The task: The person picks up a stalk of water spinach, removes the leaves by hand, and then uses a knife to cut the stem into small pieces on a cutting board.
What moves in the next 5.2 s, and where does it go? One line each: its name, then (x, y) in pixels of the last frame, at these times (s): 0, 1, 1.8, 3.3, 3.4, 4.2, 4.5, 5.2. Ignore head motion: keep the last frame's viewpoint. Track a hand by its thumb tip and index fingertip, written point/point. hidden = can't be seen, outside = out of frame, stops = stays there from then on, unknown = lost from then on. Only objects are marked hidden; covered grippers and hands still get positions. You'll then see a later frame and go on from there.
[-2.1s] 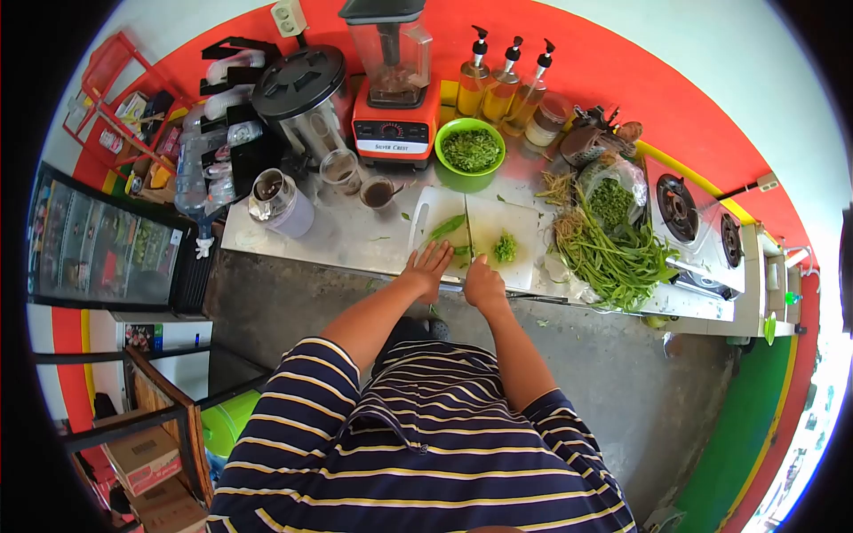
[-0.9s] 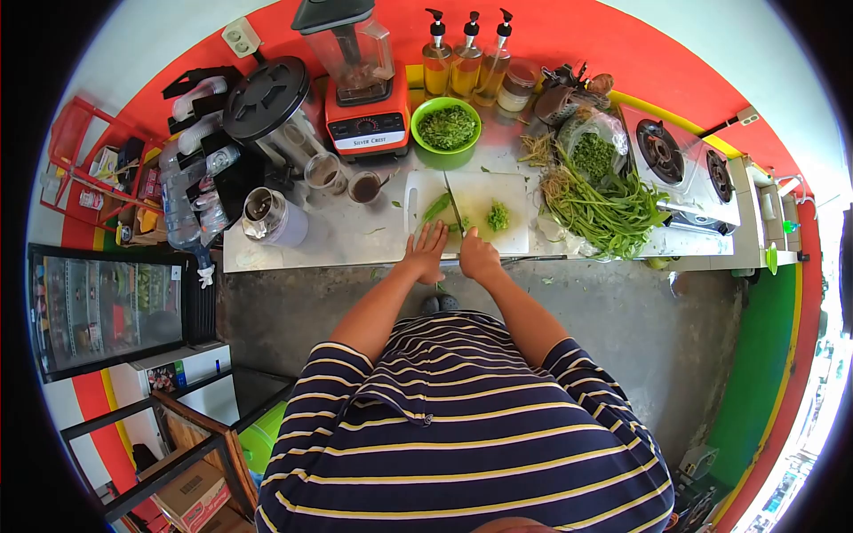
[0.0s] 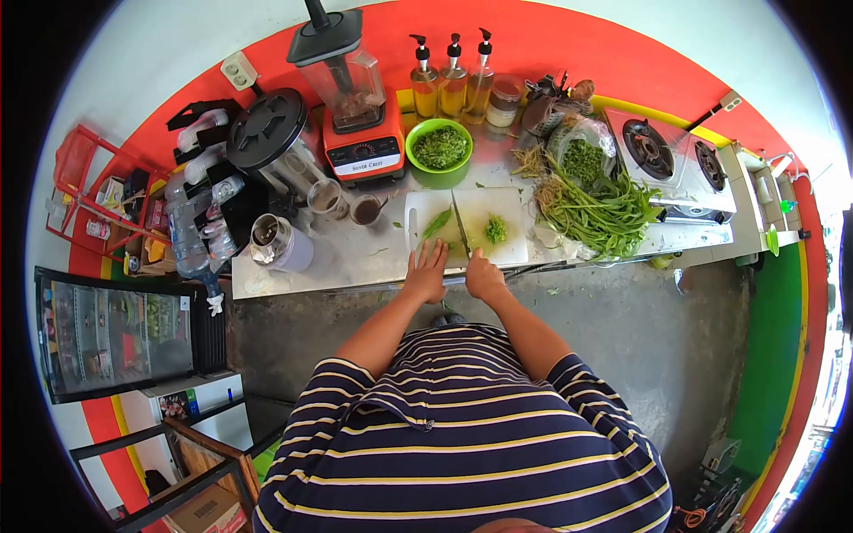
kitchen knife: (461, 228) (467, 227) (462, 226) (457, 230) (456, 228) (485, 235) (474, 247) (475, 249)
left hand: (445, 288)/(445, 241) (448, 268)/(456, 233) (445, 265)/(454, 233) (451, 277)/(452, 237) (451, 274)/(449, 235) (424, 237)/(418, 236) (420, 225)/(417, 225) (422, 235)/(420, 234)
right hand: (472, 266)/(479, 257) (478, 265)/(485, 255) (472, 265)/(480, 250) (466, 271)/(473, 258) (465, 268)/(473, 255) (492, 264)/(498, 262) (490, 271)/(495, 273) (497, 273)/(500, 271)

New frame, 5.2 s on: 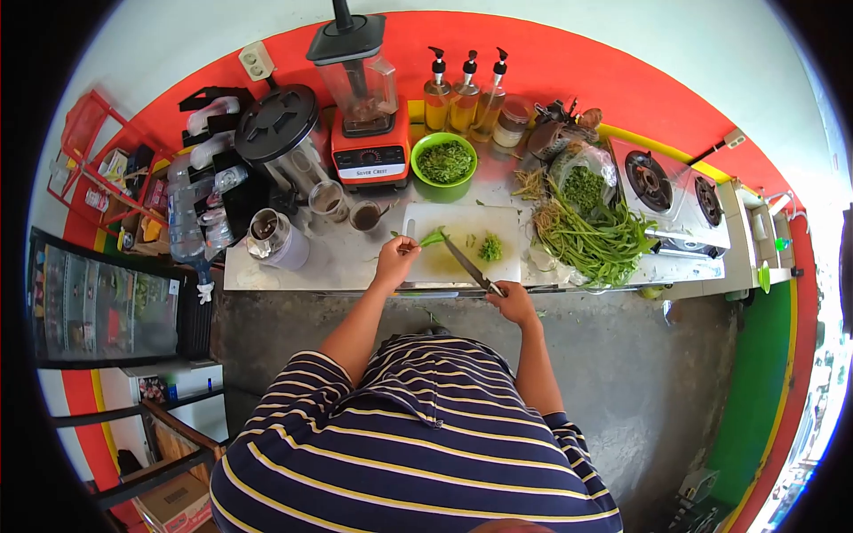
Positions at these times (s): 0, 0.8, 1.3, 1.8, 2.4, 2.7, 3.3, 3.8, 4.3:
kitchen knife: (469, 265) (470, 261) (479, 249) (465, 257) (464, 256) (461, 247) (457, 248) stops
leafy water spinach stalk: (426, 240) (440, 259) (450, 255) (441, 259) stops
left hand: (419, 247)/(417, 246) (420, 263)/(420, 260) (435, 265)/(442, 252) (426, 272)/(432, 259) (426, 275)/(432, 257) (426, 275)/(432, 257) (427, 275)/(432, 257) (427, 274)/(432, 258) (426, 266)/(433, 257)
right hand: (489, 291)/(492, 289) (485, 287)/(491, 286) (487, 279)/(494, 280) (471, 285)/(482, 284) (469, 286)/(482, 287) (464, 277)/(477, 278) (460, 276)/(472, 274) (457, 282)/(468, 281) (454, 286)/(466, 284)

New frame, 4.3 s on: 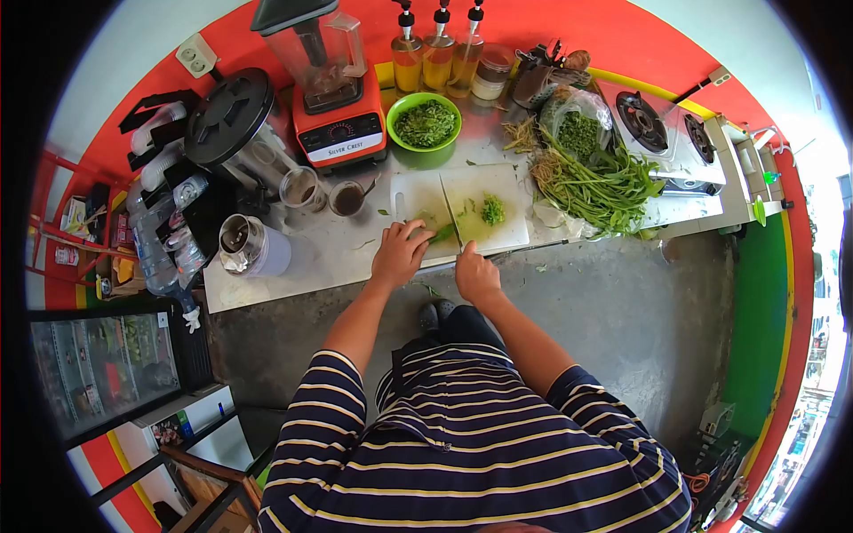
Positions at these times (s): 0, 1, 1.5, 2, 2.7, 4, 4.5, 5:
right hand: (459, 259)/(472, 254) (456, 244)/(465, 237) (460, 242)/(468, 236) (460, 248)/(467, 241) (464, 250)/(474, 246) (455, 267)/(463, 255) (453, 267)/(461, 256) (466, 256)/(480, 251)

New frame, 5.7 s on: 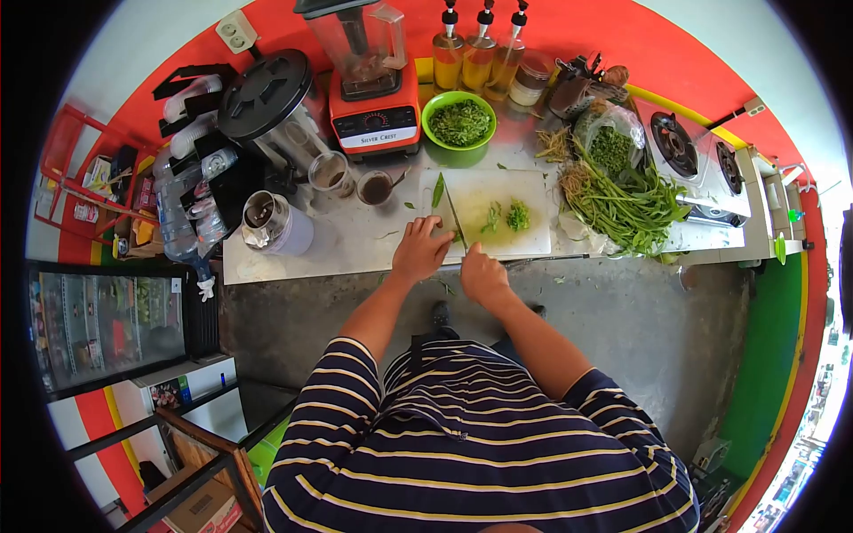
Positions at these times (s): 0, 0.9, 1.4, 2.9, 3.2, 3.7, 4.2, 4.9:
kitchen knife: (457, 220) (472, 222) (464, 222) (497, 216) (483, 222) (479, 220) (473, 211) (472, 219)
leafy water spinach stalk: (454, 236) (452, 237) (459, 236) (467, 232) (478, 234) (474, 236) (472, 234) (469, 232)
left hand: (447, 242)/(453, 231) (446, 238)/(447, 230) (455, 236)/(455, 234) (458, 235)/(463, 230) (471, 233)/(473, 227) (466, 237)/(471, 233) (464, 233)/(469, 231) (467, 231)/(465, 224)
right hand: (465, 260)/(476, 253) (475, 259)/(488, 255) (472, 260)/(485, 255) (498, 250)/(510, 245) (492, 259)/(502, 253) (494, 263)/(499, 251) (487, 251)/(495, 239) (489, 260)/(495, 249)

